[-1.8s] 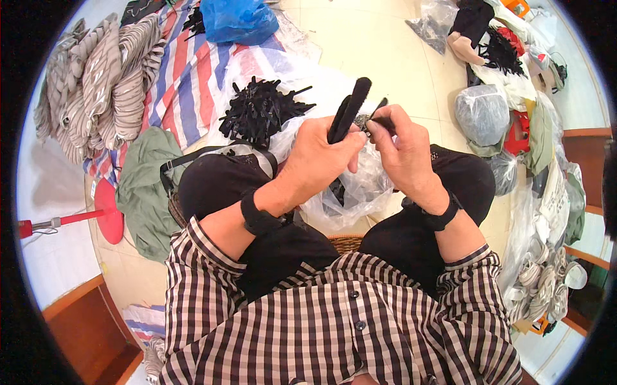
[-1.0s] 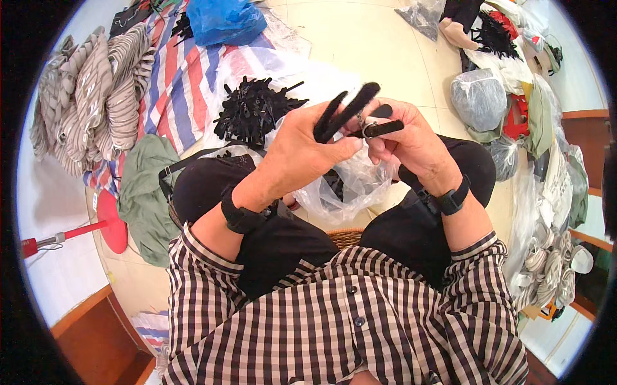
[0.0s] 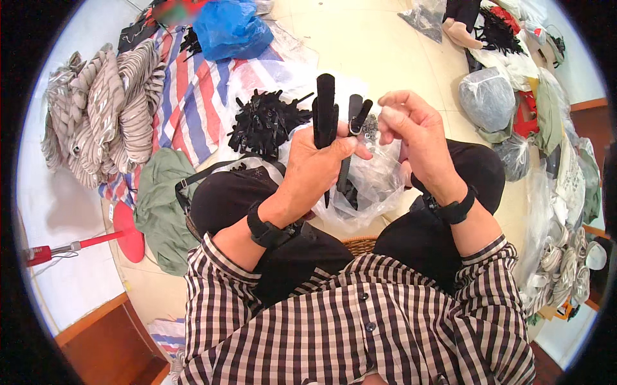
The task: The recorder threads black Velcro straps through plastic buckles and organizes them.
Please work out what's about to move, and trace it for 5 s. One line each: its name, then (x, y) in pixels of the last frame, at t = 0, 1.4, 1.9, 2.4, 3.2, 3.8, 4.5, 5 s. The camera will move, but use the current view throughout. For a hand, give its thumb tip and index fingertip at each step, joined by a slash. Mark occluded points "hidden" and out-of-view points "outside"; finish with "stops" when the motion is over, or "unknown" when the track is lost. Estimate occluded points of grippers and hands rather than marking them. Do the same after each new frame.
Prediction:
bunch of black Velcro straps: (325, 120) (325, 116) (328, 117) (334, 121) (331, 122) (329, 128) (345, 153) (338, 155)
black strap with narrow tab: (351, 133) (353, 128) (354, 129) (354, 131) (356, 134) (359, 137) (356, 131) (369, 154)
small dark buckle: (355, 129) (354, 124) (355, 124) (356, 126) (357, 128) (364, 137) (369, 148) (372, 156)
left hand: (352, 143)/(354, 137) (356, 129)/(360, 135) (356, 130)/(359, 133) (359, 131)/(361, 134) (355, 138)/(360, 140) (358, 144)/(361, 150) (359, 155)/(357, 153) (365, 165)/(366, 158)
right hand: (389, 107)/(382, 104) (366, 121)/(365, 127) (366, 123)/(365, 127) (366, 124)/(364, 128) (367, 123)/(356, 124) (374, 144)/(365, 128) (369, 160)/(367, 137) (378, 168)/(383, 150)

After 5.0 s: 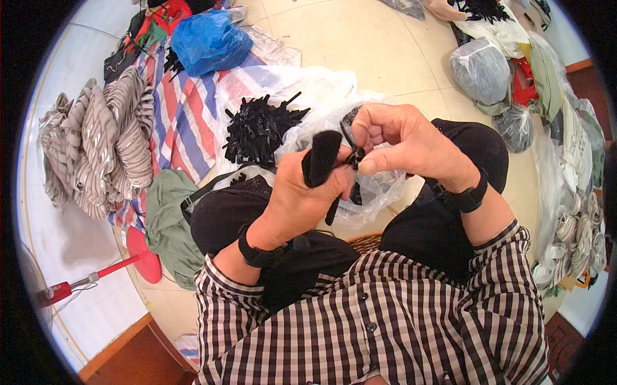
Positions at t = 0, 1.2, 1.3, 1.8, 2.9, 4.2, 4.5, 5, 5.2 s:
bunch of black Velcro straps: (320, 162) (308, 136) (308, 135) (343, 120) (412, 223) (391, 212) (379, 207) (373, 186) (354, 142)
black strap with narrow tab: (352, 156) (345, 140) (345, 140) (372, 95) hidden hidden hidden hidden hidden
clear plastic bag of buckles: (364, 181) (364, 181) (364, 181) (364, 181) (364, 181) (347, 155) (346, 156) (353, 165) (353, 165)
left hand: (350, 168)/(350, 160) (342, 153)/(342, 143) (342, 153)/(341, 144) (337, 139)/(335, 134) (406, 242)/(406, 245) (398, 228)/(406, 226) (386, 213)/(398, 204) (382, 193)/(394, 194) (370, 163)/(382, 160)
right hand: (363, 171)/(366, 149) (370, 109)/(363, 105) (369, 111)/(360, 105) (378, 94)/(379, 98) (362, 168)/(362, 167) (371, 131)/(371, 130) (361, 157)/(367, 149) (360, 144)/(360, 146) (363, 124)/(360, 125)

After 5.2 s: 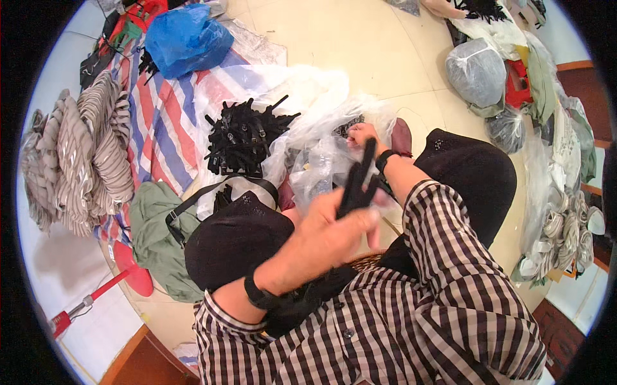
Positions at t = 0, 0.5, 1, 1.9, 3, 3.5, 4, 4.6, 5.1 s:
bunch of black Velcro straps: (357, 185) (268, 145) (310, 146) (310, 164) (272, 162) (283, 165) (316, 173) (260, 170) (276, 168)
black strap with narrow tab: hidden (291, 152) (331, 173) (357, 185) (305, 161) (315, 165) (329, 154) (288, 167) (305, 167)
small dark buckle: hidden (340, 128) (370, 148) (400, 139) (358, 169) (350, 184) (339, 192) (327, 179) (338, 178)
left hand: (376, 213)/(387, 203) (304, 156)/(318, 144) (344, 167)/(365, 165) (343, 180)/(370, 187) (314, 183)/(319, 184) (325, 188)/(329, 188) (338, 197)/(337, 190) (311, 179)/(316, 186) (321, 185)/(329, 197)
right hand: (349, 131)/(346, 132) (354, 120)/(336, 121) (381, 125)/(369, 137) (407, 143)/(399, 141) (372, 165)/(344, 156) (351, 180)/(332, 176) (345, 185)/(329, 181) (348, 192)/(343, 165) (344, 185)/(339, 164)

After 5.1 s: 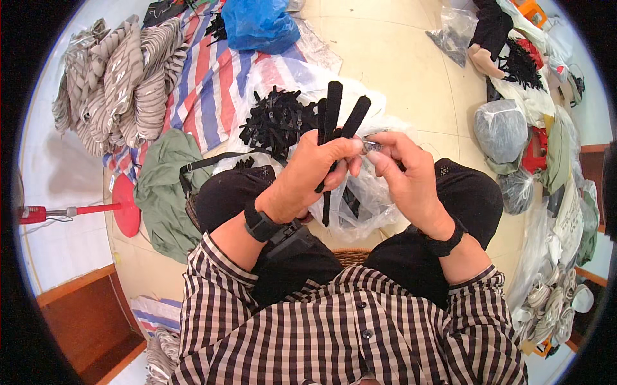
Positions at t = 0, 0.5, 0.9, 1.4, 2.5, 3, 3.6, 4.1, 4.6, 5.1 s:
bunch of black Velcro straps: (329, 119) (358, 143) (357, 144) (364, 163) (329, 121) (330, 122) (337, 125) (342, 129) (339, 126) (337, 129)
black strap with narrow tab: (350, 127) (377, 155) (382, 157) (387, 162) (371, 147) (372, 147) (374, 156) stops
small dark buckle: (370, 146) (399, 120) (405, 117) (411, 114) (398, 129) (398, 130) (378, 151) stops
left hand: (357, 144)/(360, 157) (364, 160)/(363, 169) (371, 167)/(374, 171) (369, 173)/(366, 175) (362, 148)/(360, 146) (362, 149)/(361, 150) (367, 156)/(365, 157) (368, 162)/(364, 163) (370, 159)/(367, 160) (370, 153)/(371, 156)
right hand: (372, 156)/(374, 138) (410, 125)/(395, 121) (414, 120)/(402, 119) (419, 117)/(408, 116) (410, 130)/(395, 125) (409, 132)/(393, 126) (389, 154)/(384, 143) (391, 164)/(387, 154) (392, 160)/(381, 152) (385, 159)/(376, 149)

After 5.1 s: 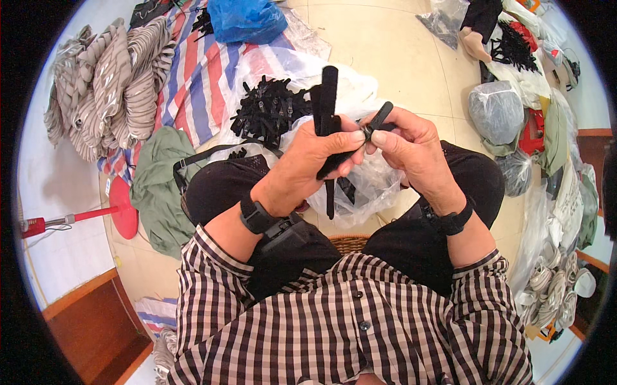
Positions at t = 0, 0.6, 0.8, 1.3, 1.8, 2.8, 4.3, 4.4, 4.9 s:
bunch of black Velcro straps: (326, 110) (336, 115) (348, 120) (343, 119) (323, 106) (324, 108) (309, 105) (314, 106) (340, 123)
black strap with narrow tab: (366, 134) (376, 132) (385, 139) (369, 149) (377, 146) (379, 156) (380, 166) (376, 168) (385, 171)
small dark buckle: (367, 133) (374, 137) (373, 138) (372, 143) (370, 147) (374, 155) (381, 166) (378, 168) (375, 171)
left hand: (361, 132)/(363, 136) (367, 141)/(369, 151) (360, 138)/(363, 142) (356, 143)/(354, 154) (354, 136)/(354, 147) (357, 141)/(351, 153) (343, 132)/(344, 140) (347, 138)/(346, 147) (368, 168)/(362, 173)
right hand: (377, 139)/(368, 129) (375, 137)/(365, 130) (378, 142)/(380, 129) (374, 160)/(376, 147) (371, 158)/(374, 138) (372, 169)/(372, 150) (379, 182)/(380, 158) (376, 182)/(377, 159) (375, 187)/(379, 165)

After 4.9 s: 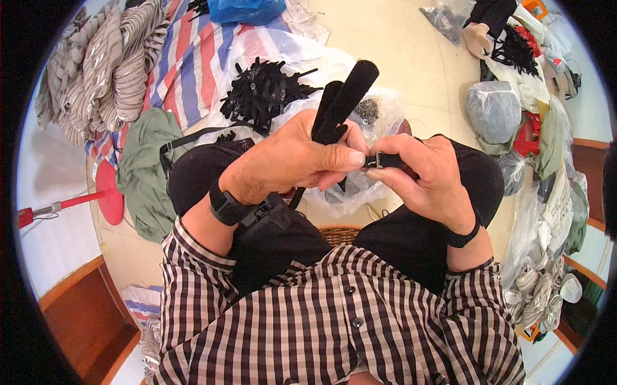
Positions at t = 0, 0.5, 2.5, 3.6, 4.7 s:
bunch of black Velcro straps: (339, 106) (336, 102) (338, 100) (362, 118) (360, 116)
right hand: (373, 178)/(379, 155) (378, 170)/(383, 146) (378, 169)/(383, 142) (374, 174)/(374, 151) (383, 160)/(377, 153)

